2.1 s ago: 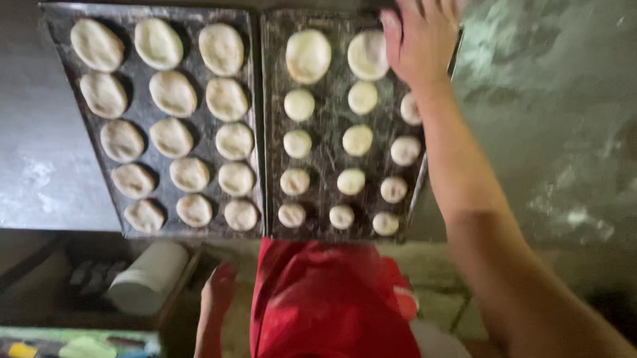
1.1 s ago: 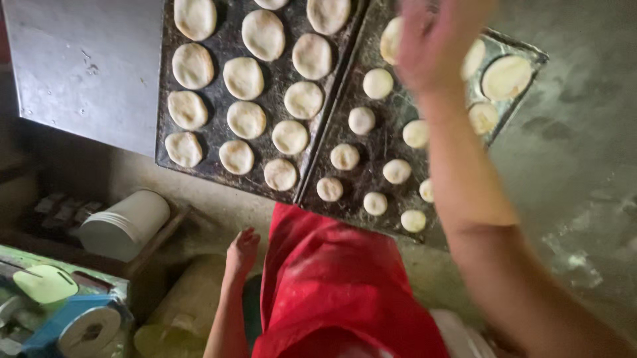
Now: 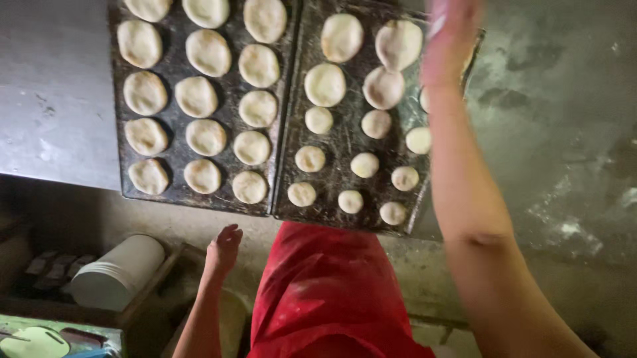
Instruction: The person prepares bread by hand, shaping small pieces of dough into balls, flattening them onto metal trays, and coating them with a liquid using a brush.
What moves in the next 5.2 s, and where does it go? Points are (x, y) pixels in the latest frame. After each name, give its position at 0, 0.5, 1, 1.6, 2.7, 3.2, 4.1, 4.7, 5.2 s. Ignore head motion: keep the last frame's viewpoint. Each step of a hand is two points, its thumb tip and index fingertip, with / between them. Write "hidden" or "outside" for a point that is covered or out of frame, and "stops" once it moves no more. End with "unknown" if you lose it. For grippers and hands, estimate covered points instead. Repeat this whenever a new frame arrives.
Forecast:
left hand: (241, 235)/(237, 228) (254, 242)/(250, 236) (255, 243)/(250, 237) (261, 252)/(257, 247) (267, 261)/(262, 253) (254, 267)/(250, 262) (253, 259)/(249, 254) (255, 272)/(251, 267) (254, 272)/(251, 267)
right hand: outside (422, 28)/outside (416, 92)/(448, 62) (438, 109)/(462, 82) (354, 168)/(369, 138) (526, 95)/(537, 69) (397, 68)/(415, 47) (295, 89)/(295, 63) (322, 108)/(325, 84)

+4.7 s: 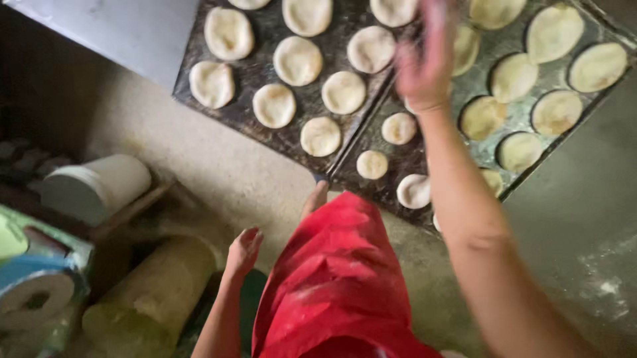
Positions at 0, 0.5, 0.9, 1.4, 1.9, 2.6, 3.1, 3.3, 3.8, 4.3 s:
left hand: (261, 228)/(257, 223) (260, 228)/(256, 223) (253, 233)/(249, 228) (275, 225)/(270, 218) (452, 208)/(473, 168) (604, 56)/outside outside outside outside outside
right hand: (395, 34)/(406, 6) (429, 52)/(442, 27) (503, 38)/(507, 9) (384, 121)/(390, 86) (548, 230)/(563, 212) outside outside outside outside unknown

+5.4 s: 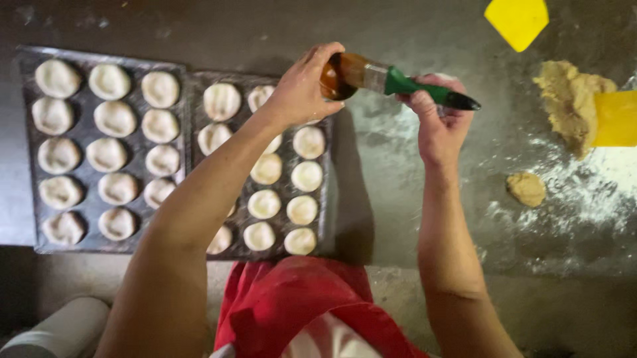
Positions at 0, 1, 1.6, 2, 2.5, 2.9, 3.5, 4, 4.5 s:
green-handled brush: (400, 84) (383, 125) (397, 110) (401, 91) (405, 77) (403, 88) (399, 99) (377, 132) (396, 148)
small cup of egg wash: (336, 78) (295, 186) (303, 202) (291, 210) (283, 214) (279, 204) (274, 209) (268, 207) (269, 225)
left hand: (341, 103)/(340, 46) (306, 200)/(284, 160) (316, 216)/(293, 177) (304, 222)/(277, 186) (297, 225)/(268, 191) (291, 218)/(266, 180) (285, 224)/(268, 182) (279, 225)/(263, 182) (281, 239)/(265, 198)
right hand: (422, 93)/(427, 84) (394, 110)/(400, 108) (401, 93)/(407, 92) (399, 76)/(406, 75) (402, 65)/(409, 67) (408, 75)/(415, 73) (408, 88)/(417, 84) (377, 124)/(382, 122) (396, 136)/(404, 132)

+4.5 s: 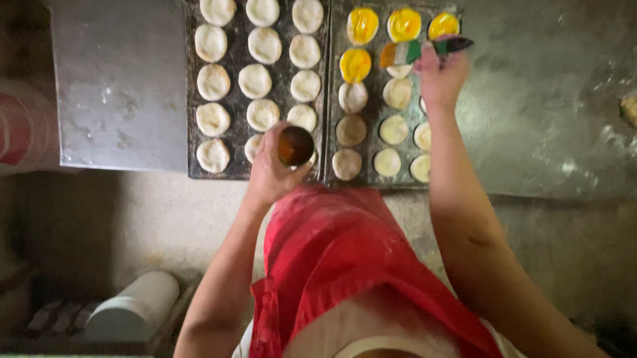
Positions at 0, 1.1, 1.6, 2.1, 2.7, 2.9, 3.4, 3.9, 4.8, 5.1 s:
green-handled brush: (420, 51) (509, 44) (509, 98) (536, 148) (548, 143) (529, 150) (529, 133) (474, 166) (357, 68) (387, 28)
small cup of egg wash: (294, 146) (391, 182) (401, 182) (422, 191) (452, 192) (444, 191) (437, 188) (420, 171) (270, 152) (278, 142)
left hand: (309, 164)/(287, 122) (403, 198)/(383, 159) (406, 202)/(397, 160) (421, 210)/(427, 167) (453, 213)/(457, 169) (447, 210)/(447, 167) (439, 207)/(438, 164) (427, 189)/(422, 148) (284, 169)/(259, 127) (296, 159)/(264, 122)
right hand: (425, 48)/(433, 43) (521, 34)/(530, 31) (527, 92)/(535, 89) (551, 145)/(559, 142) (546, 142)/(553, 142) (531, 147)/(538, 144) (533, 126)/(540, 123) (473, 169)/(477, 160) (354, 67)/(359, 62) (385, 28)/(392, 23)

